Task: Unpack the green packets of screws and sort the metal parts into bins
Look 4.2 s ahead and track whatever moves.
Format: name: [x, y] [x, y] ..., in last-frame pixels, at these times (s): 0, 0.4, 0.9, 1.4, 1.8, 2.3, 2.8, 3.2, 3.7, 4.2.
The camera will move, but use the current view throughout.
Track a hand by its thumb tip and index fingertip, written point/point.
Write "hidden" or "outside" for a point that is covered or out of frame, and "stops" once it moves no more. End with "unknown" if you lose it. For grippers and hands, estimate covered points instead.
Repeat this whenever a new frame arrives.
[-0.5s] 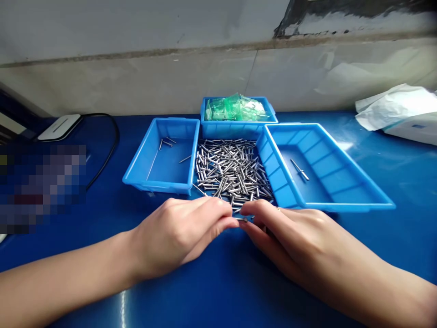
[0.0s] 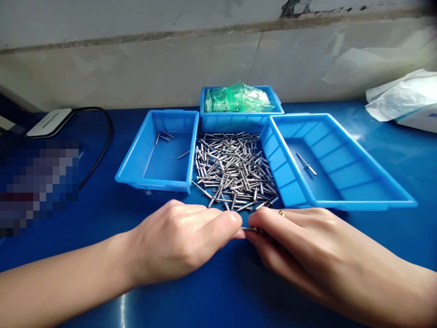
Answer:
silver metal screw: [249, 229] [248, 229] [245, 230] [243, 230] [239, 228] [250, 231] [241, 227] [241, 233] [243, 233] [243, 222]
left hand: [241, 228]/[229, 237] [242, 227]/[231, 239] [233, 214]/[240, 236] [231, 216]/[245, 237] [238, 219]/[231, 238] [228, 220]/[248, 234] [237, 217]/[233, 229] [228, 217]/[220, 236] [236, 221]/[242, 237] [234, 216]/[227, 236]

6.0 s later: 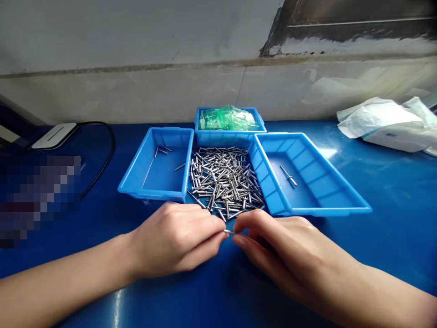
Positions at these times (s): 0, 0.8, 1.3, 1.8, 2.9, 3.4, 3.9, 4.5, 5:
silver metal screw: [230, 232] [229, 235] [226, 227] [223, 225] [233, 222] [233, 224] [224, 229] [184, 183] [160, 157]
left hand: [224, 221]/[217, 242] [216, 222]/[218, 245] [220, 216]/[216, 236] [212, 213]/[216, 233] [219, 215]/[229, 227] [217, 214]/[226, 229] [208, 232]/[228, 231] [157, 141]/[159, 146] [203, 217]/[200, 239]

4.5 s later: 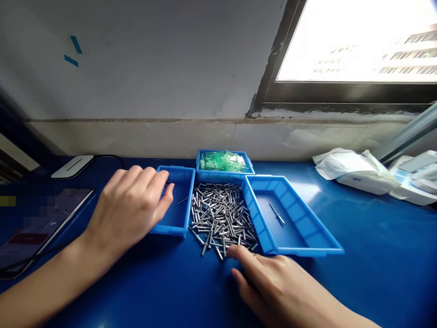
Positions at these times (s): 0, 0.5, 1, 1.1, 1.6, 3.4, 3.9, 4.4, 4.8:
silver metal screw: [186, 219] [167, 192] stops
silver metal screw: hidden hidden hidden hidden hidden [233, 266] [231, 260] [229, 254] [229, 254]
left hand: [168, 183]/[168, 185] [203, 255]/[200, 280] [222, 291]/[209, 303] [221, 288]/[209, 302] [222, 285]/[198, 307] [224, 265]/[216, 285] [225, 267]/[224, 275] [220, 263]/[210, 284] [220, 265]/[207, 290]
right hand: [241, 262]/[227, 268] [243, 268]/[236, 285] [256, 274]/[231, 281] [255, 274]/[230, 279] [239, 277]/[237, 306] [241, 271]/[238, 274] unknown

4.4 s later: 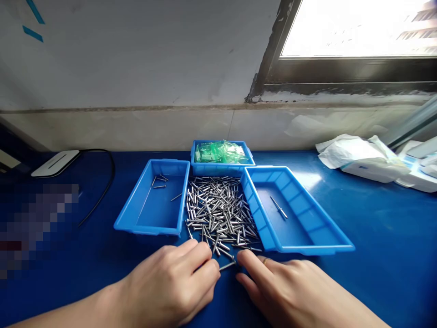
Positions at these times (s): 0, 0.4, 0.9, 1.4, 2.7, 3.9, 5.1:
silver metal screw: [227, 265] [227, 265] [227, 268] [228, 266] [225, 286] [230, 288] [229, 294]
left hand: [217, 264]/[207, 283] [217, 265]/[204, 289] [216, 267]/[207, 290] [220, 268]/[208, 280] [214, 269]/[220, 296] [226, 272]/[214, 292] [219, 266]/[220, 288]
right hand: [244, 268]/[242, 284] [255, 273]/[241, 287] [244, 276]/[238, 277] [265, 279]/[244, 292] [236, 270]/[244, 305] [250, 264]/[249, 313] [244, 263]/[247, 309]

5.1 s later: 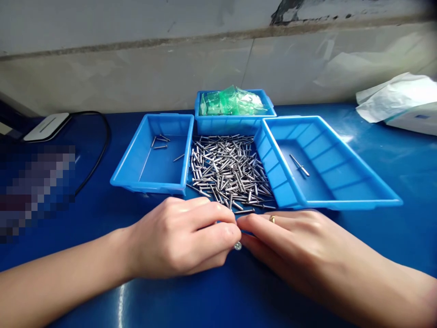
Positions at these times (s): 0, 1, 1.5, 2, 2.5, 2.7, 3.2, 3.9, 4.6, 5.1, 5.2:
silver metal screw: [238, 245] [243, 228] [235, 236] [238, 233] [245, 235] [237, 228] [240, 227] [237, 238] [248, 234] [235, 219] [235, 222]
left hand: [228, 220]/[228, 240] [234, 221]/[231, 234] [228, 219]/[212, 240] [230, 219]/[229, 236] [230, 222]/[231, 235] [229, 220]/[216, 237] [239, 232]/[247, 227] [225, 225]/[216, 249] [238, 228]/[246, 233] [226, 219]/[222, 246] [220, 211]/[223, 233]
right hand: [255, 218]/[255, 258] [234, 260]/[252, 251] [246, 231]/[255, 269] [260, 223]/[255, 262] [253, 228]/[256, 264] [264, 217]/[262, 259] [267, 231]/[250, 260] [262, 233]/[243, 246] [259, 230]/[248, 260] [245, 215]/[245, 247] [246, 217]/[247, 249]

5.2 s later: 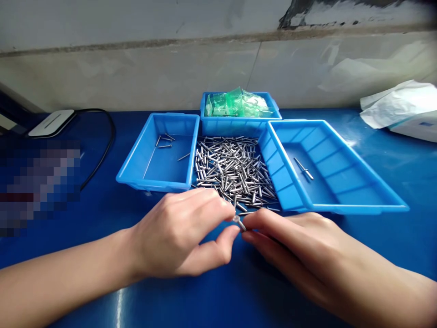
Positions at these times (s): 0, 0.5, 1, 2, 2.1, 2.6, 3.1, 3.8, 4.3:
silver metal screw: [240, 223] [242, 237] [242, 228] [246, 230] [239, 229] [243, 225] [243, 230] [237, 236] [241, 226]
left hand: [224, 212]/[227, 233] [232, 225]/[218, 252] [237, 218]/[237, 230] [241, 223]/[230, 240] [239, 221]/[228, 237] [229, 215]/[225, 237] [227, 211]/[225, 232] [234, 218]/[219, 238] [227, 216]/[222, 237]
right hand: [250, 218]/[250, 250] [264, 226]/[266, 259] [257, 217]/[258, 263] [252, 221]/[254, 260] [253, 220]/[254, 255] [241, 238]/[250, 252] [251, 217]/[261, 256] [248, 235]/[252, 263] [263, 221]/[265, 260]

